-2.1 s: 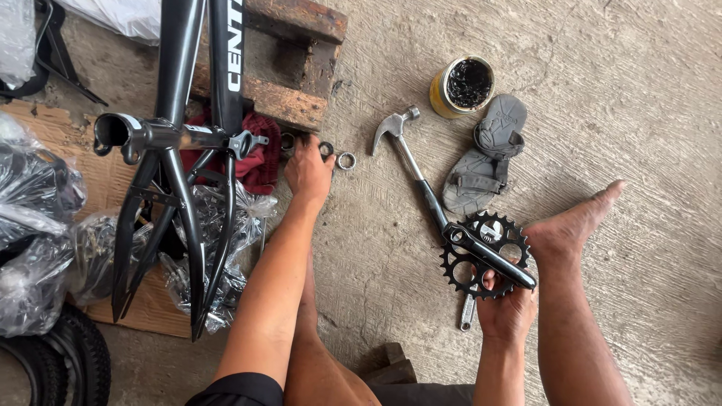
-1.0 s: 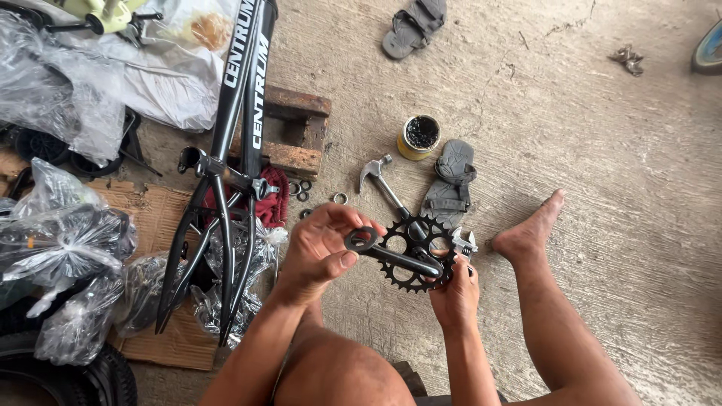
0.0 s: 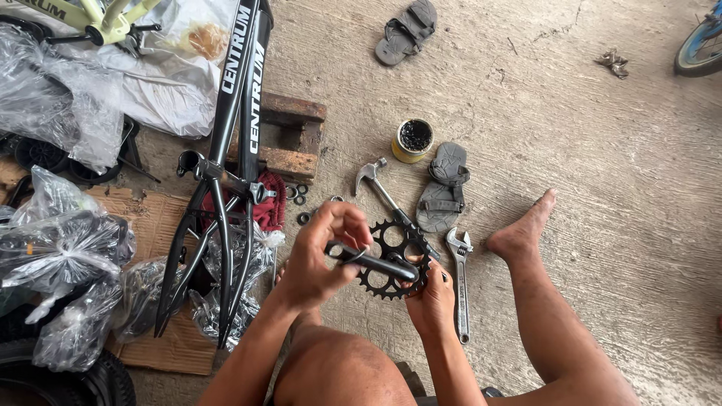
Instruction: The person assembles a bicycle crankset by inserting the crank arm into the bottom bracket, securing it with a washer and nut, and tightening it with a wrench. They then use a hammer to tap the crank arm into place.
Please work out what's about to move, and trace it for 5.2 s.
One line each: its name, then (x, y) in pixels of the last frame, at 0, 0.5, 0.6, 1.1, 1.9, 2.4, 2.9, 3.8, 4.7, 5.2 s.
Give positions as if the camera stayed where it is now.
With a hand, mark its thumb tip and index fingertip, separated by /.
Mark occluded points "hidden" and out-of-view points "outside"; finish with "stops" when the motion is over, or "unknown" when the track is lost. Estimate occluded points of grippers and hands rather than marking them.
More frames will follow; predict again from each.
black crank with toothed chainring: (389, 262) (382, 266) (378, 263) (375, 265) (369, 254) (371, 264) (424, 193) (668, 108) outside (687, 260)
flat dark metal washer: (349, 255) hidden hidden hidden hidden hidden hidden (623, 123) outside (647, 280)
left hand: (366, 261)/(363, 226) (368, 252)/(395, 226) (377, 243)/(396, 208) (386, 250)/(398, 214) (326, 212)/(337, 217) (330, 230)/(350, 233) (358, 203)/(408, 171) (550, 176)/(589, 141) unknown
right hand: (432, 259)/(416, 258) (410, 265)/(395, 262) (402, 263)/(388, 261) (400, 261)/(387, 261) (409, 255)/(389, 255) (408, 271)/(394, 269) (493, 219)/(448, 231) outside/(662, 159) outside outside/(671, 233)

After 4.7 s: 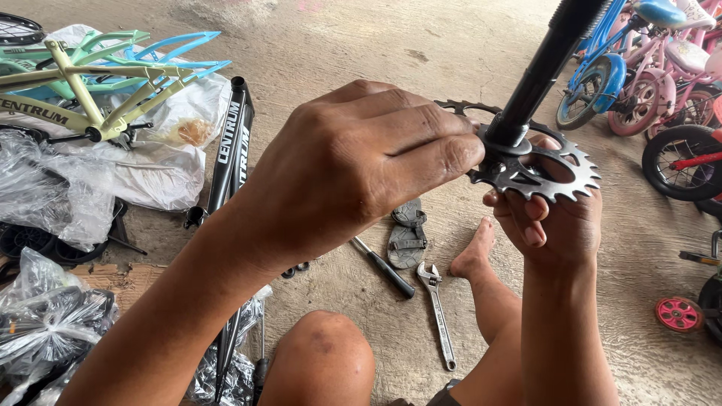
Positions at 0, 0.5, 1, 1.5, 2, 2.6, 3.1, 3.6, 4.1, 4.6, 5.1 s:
black crank with toothed chainring: (513, 130) (502, 162) (486, 193) (473, 200) (462, 214) (463, 226) (452, 211) (453, 210) (460, 219) (448, 225) (415, 244)
flat dark metal washer: (504, 145) (493, 177) (473, 212) (462, 215) (452, 226) (453, 237) (448, 220) (448, 220) (455, 230) (443, 235) hidden
left hand: (455, 160)/(474, 147) (434, 184)/(444, 183) (452, 270)/(482, 259) (404, 242)/(420, 226) (456, 296)/(479, 271) (404, 250)/(418, 232) (414, 264)/(433, 241) (423, 256)/(446, 237) (430, 273)/(454, 254) (433, 209)/(434, 168) (435, 218)/(444, 211)
right hand: (560, 160)/(535, 146) (571, 175)/(515, 172) (545, 205)/(528, 187) (527, 207)/(487, 219) (516, 222)/(498, 205) (512, 230)/(499, 220) (508, 225)/(482, 219) (505, 227)/(473, 232) (511, 231)/(487, 240) (510, 241)/(479, 243) (447, 254)/(432, 260)

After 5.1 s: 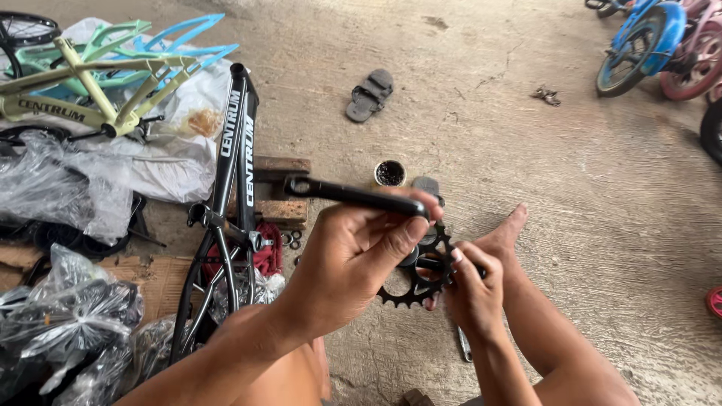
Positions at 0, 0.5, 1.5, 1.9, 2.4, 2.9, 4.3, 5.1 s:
black crank with toothed chainring: (413, 248) (361, 261) (353, 301) (372, 291) (390, 285) (395, 290) (378, 294) (377, 279)
black threaded bearing cone nut: hidden hidden (308, 242) (308, 242) (317, 249) (334, 231) (398, 304) (390, 283)
left hand: (424, 229)/(437, 219) (297, 217)/(319, 223) (321, 292)/(336, 297) (356, 275)/(374, 277) (326, 252)/(312, 239) (337, 234)/(333, 233) (375, 282)/(386, 286) (365, 240)/(370, 249)
right hand: (455, 253)/(439, 259) (404, 281)/(393, 280) (360, 319)/(363, 299) (386, 309)/(386, 294) (401, 290)/(405, 279) (406, 296)/(409, 286) (388, 316)/(391, 300) (385, 308)/(399, 266)

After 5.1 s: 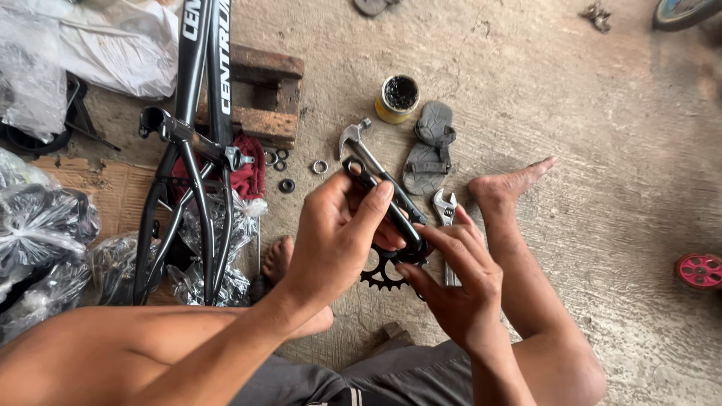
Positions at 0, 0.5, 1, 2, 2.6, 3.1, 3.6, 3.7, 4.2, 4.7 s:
black crank with toothed chainring: (393, 239) (401, 208) (420, 215) (430, 215) (433, 216) (443, 214) (447, 214) (448, 214) (447, 218) (447, 223)
black threaded bearing cone nut: (413, 253) (422, 226) (431, 229) (439, 231) (439, 229) hidden hidden hidden hidden hidden
left hand: (385, 191)/(388, 201) (375, 109)/(394, 141) (405, 102)/(417, 137) (440, 115)/(444, 138) (441, 112)/(447, 138) (458, 108)/(458, 138) (464, 110)/(465, 138) (464, 110)/(466, 138) (467, 115)/(462, 143) (466, 122)/(462, 149)
right hand: (395, 271)/(419, 225) (406, 237)/(440, 195) (424, 234)/(461, 186) (443, 238)/(475, 202) (432, 232)/(460, 200) (440, 232)/(466, 193) (445, 232)/(468, 197) (446, 232)/(468, 199) (442, 242)/(467, 203) (441, 247)/(456, 213)

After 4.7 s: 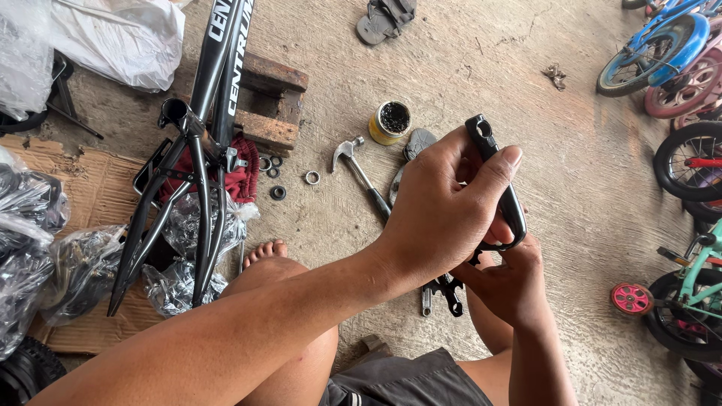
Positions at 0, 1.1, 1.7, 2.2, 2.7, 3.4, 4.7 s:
black crank with toothed chainring: (485, 236) (483, 235) (484, 241) (479, 240) (475, 237) (469, 235) (468, 238)
right hand: (448, 262)/(465, 232) (441, 267)/(462, 219) (446, 267)/(470, 213) (452, 272)/(470, 233) (447, 275)/(460, 241) (445, 285)/(467, 228) (442, 289)/(457, 243)

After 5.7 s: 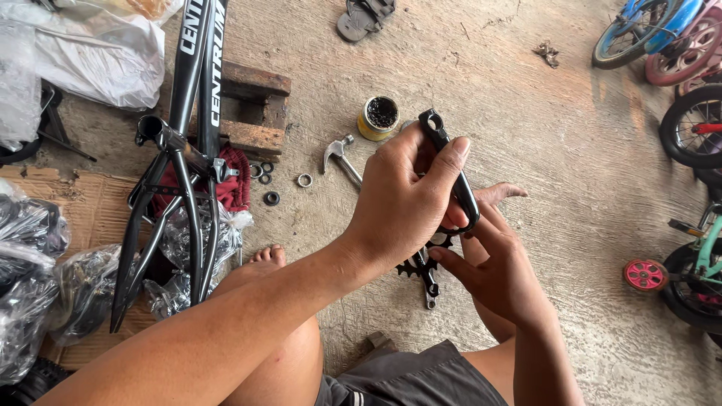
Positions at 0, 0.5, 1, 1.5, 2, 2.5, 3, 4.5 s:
black crank with toothed chainring: (440, 224) (441, 226) (438, 227) (437, 243) (436, 239) (435, 229) (428, 208) (367, 175)
left hand: (461, 144)/(450, 167) (463, 150)/(452, 170) (468, 158)/(456, 179) (469, 176)/(458, 196) (466, 170)/(453, 192) (469, 161)/(458, 181) (450, 133)/(443, 155) (375, 125)/(365, 150)
right hand: (429, 259)/(441, 207) (422, 254)/(433, 217) (414, 258)/(423, 208) (418, 268)/(428, 237) (415, 266)/(424, 232) (412, 249)/(426, 206) (512, 222)/(501, 216) (433, 248)/(419, 256)

